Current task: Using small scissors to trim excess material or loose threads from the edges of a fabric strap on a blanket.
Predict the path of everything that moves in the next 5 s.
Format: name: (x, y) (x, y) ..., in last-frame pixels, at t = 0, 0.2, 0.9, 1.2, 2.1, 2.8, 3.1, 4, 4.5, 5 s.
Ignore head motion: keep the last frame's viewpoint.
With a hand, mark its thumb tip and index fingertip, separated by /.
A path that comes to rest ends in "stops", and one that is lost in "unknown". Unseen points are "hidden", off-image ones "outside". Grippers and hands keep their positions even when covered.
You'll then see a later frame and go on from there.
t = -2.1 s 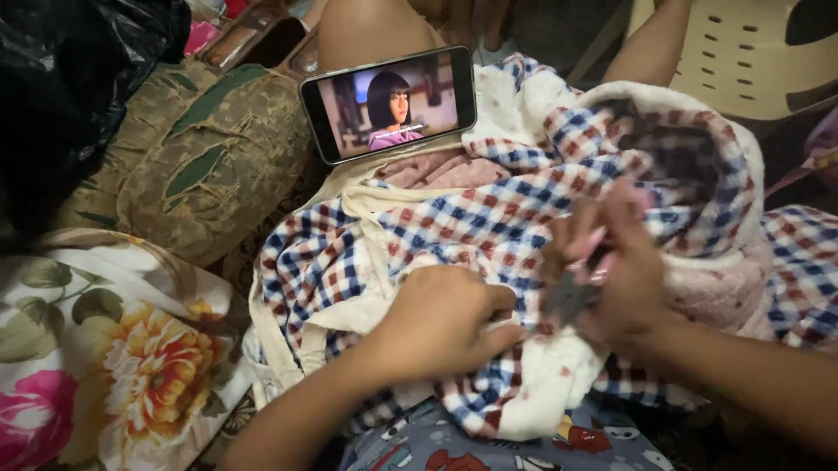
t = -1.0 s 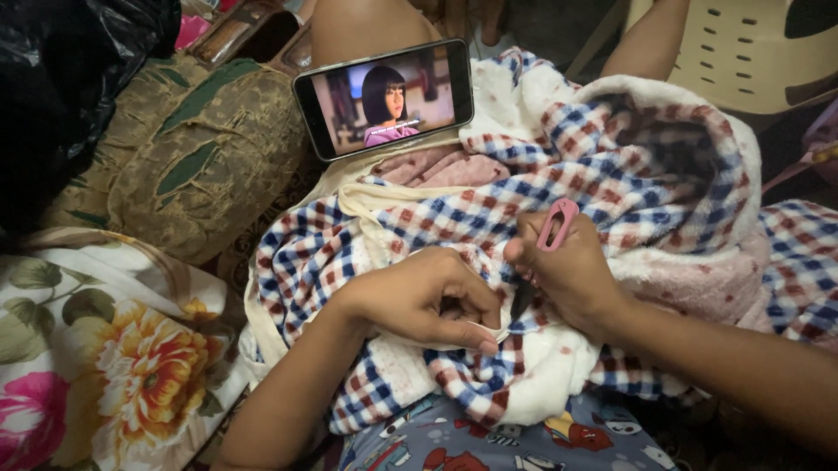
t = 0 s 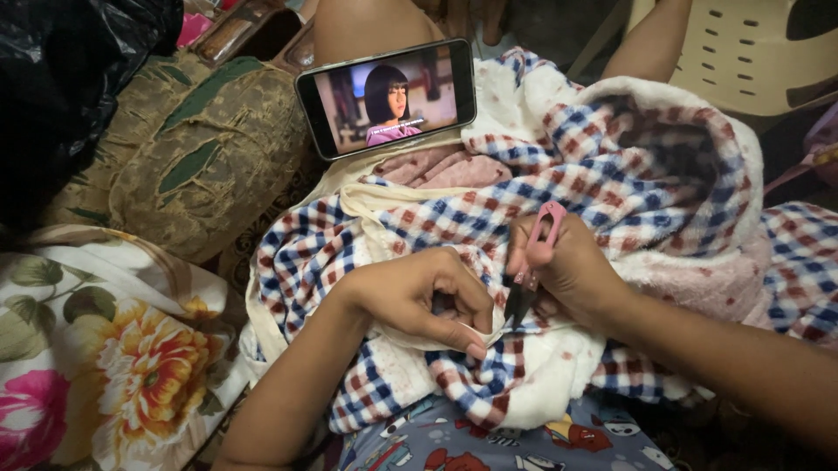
pink thread snips: (533, 262) (532, 260) (528, 264) (534, 259) (525, 268) (535, 266) (532, 263) (606, 270) (595, 416) (588, 345)
left hand: (484, 359)/(474, 353) (482, 359)/(471, 354) (482, 359)/(480, 348) (469, 353)/(469, 344) (462, 365)/(463, 355) (449, 359)/(448, 348) (450, 361)/(446, 348) (446, 348)/(458, 351) (456, 334)/(456, 331) (519, 349)/(510, 322)
right hand: (534, 248)/(514, 271) (552, 231)/(512, 274) (513, 273)/(515, 280) (507, 247)/(516, 275) (523, 259)/(506, 280) (573, 240)/(516, 266) (553, 230)/(513, 264) (566, 219)/(572, 288) (570, 366)/(559, 338) (712, 326)/(695, 338)

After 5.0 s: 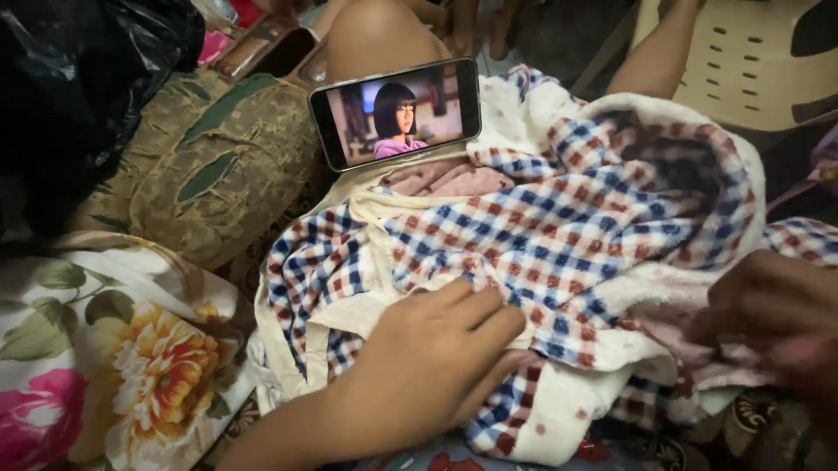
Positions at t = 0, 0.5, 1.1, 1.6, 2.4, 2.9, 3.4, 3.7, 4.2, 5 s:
pink thread snips: (592, 351) (587, 291) (581, 284) (572, 285) (574, 286) (561, 286) (595, 272) (546, 281) stops
left hand: (524, 352)/(516, 326) (505, 352)/(503, 340) (503, 358)/(492, 354) (505, 358)/(492, 356) (498, 365)/(492, 362) (501, 367)/(497, 361) (480, 372)/(486, 364) (469, 354)/(470, 346) (469, 357)/(471, 347) (460, 361)/(461, 353)
right hand: (715, 334)/(698, 346) (605, 224)/(565, 293) (566, 239)/(563, 290) (551, 259)/(560, 290) (555, 263)/(558, 289) (515, 288)/(552, 306) (631, 190)/(591, 271) (572, 209)/(539, 284) (531, 222)/(531, 284) (543, 210)/(529, 278)

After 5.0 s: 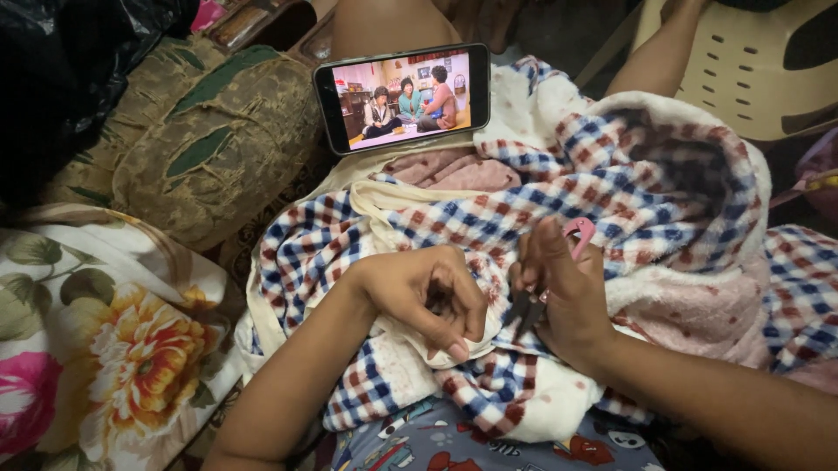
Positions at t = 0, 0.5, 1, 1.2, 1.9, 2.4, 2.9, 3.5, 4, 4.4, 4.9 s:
pink thread snips: (551, 273) (539, 270) (537, 261) (570, 239) (602, 252) (609, 290) (585, 294) (555, 281) (551, 274) (555, 279) (562, 275)
left hand: (461, 358)/(462, 349) (462, 354)/(462, 348) (456, 355)/(454, 351) (469, 324)/(443, 310) (495, 332)/(491, 322) (483, 338)/(480, 334) (477, 342)/(477, 340) (477, 343)/(478, 339) (474, 338)/(476, 338) (472, 338)/(472, 337) (463, 332)/(467, 330)
right hand: (554, 206)/(535, 275) (499, 257)/(528, 291) (533, 213)/(530, 253) (577, 198)/(563, 224) (650, 231)/(628, 261) (612, 252)/(590, 295) (541, 269)/(565, 309) (506, 279)/(541, 296) (511, 268)/(531, 280) (516, 267)/(542, 292) (530, 260)/(556, 286)

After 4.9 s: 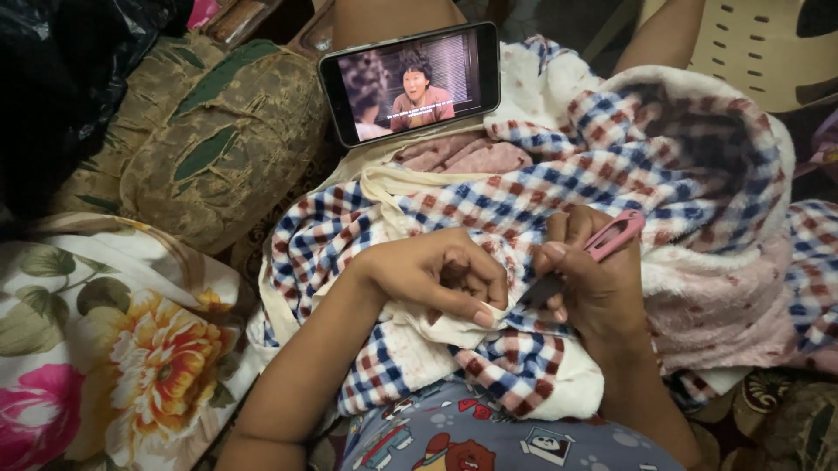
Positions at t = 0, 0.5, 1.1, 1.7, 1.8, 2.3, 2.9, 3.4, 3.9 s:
pink thread snips: (581, 255) (570, 263) (576, 259) (573, 265) (570, 267) (582, 262) (572, 272) (562, 288) (578, 267)
left hand: (483, 317)/(486, 315) (482, 320)/(485, 318) (479, 316)/(479, 314) (478, 314)/(478, 313) (479, 317)/(477, 317) (474, 318)/(474, 317) (471, 319)/(474, 317) (467, 319)/(470, 317) (459, 319)/(463, 317)
right hand: (549, 242)/(575, 267) (526, 257)/(562, 275) (537, 245)/(570, 268) (527, 256)/(565, 274) (522, 261)/(563, 279) (541, 244)/(573, 271) (522, 267)/(558, 285) (513, 284)/(548, 300) (538, 254)/(566, 275)

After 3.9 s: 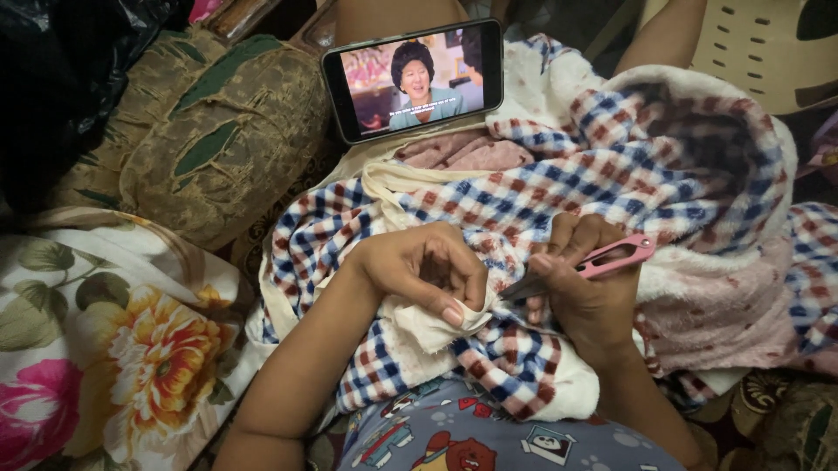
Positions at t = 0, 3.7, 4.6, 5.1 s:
pink thread snips: (580, 267) hidden hidden (641, 239)
checkered fleece blanket with cream straps: (537, 234) (534, 255) (526, 248) (514, 244)
left hand: (460, 318)/(464, 316) (249, 224)/(246, 192) (564, 423)/(516, 345) (537, 337)/(516, 318)
right hand: (540, 254)/(568, 275) (689, 377)/(657, 338) (811, 338)/(828, 340) (733, 209)/(660, 182)

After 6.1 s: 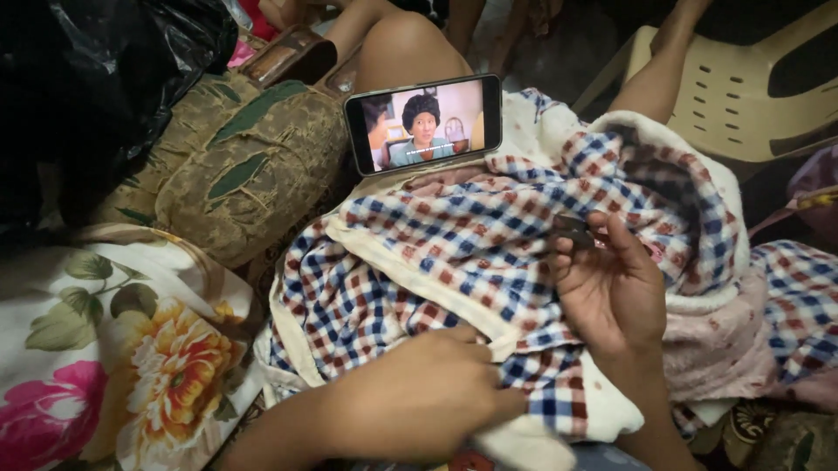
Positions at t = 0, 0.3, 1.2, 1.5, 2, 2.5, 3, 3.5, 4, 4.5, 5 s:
pink thread snips: (596, 238) (600, 244) (564, 271) (609, 262) (578, 270) (568, 272) (562, 269) (553, 272) (547, 278) (560, 267) (550, 276)
left hand: (485, 423)/(488, 407) (298, 311)/(315, 264) (496, 334)/(490, 325) (494, 328)/(488, 324) (482, 323)/(483, 321) (483, 327)/(483, 326) (480, 330)/(481, 329) (479, 335)/(482, 335) (478, 336)/(476, 337) (464, 336)/(465, 337) (464, 336)/(468, 338)
right hand: (616, 221)/(599, 222) (611, 225)/(597, 232) (573, 244)/(555, 260) (619, 217)/(592, 261) (525, 268)/(556, 296) (512, 268)/(547, 295) (520, 278)/(538, 291) (500, 300)/(533, 302) (486, 315)/(525, 309) (524, 288)/(532, 291) (535, 317)/(518, 294)

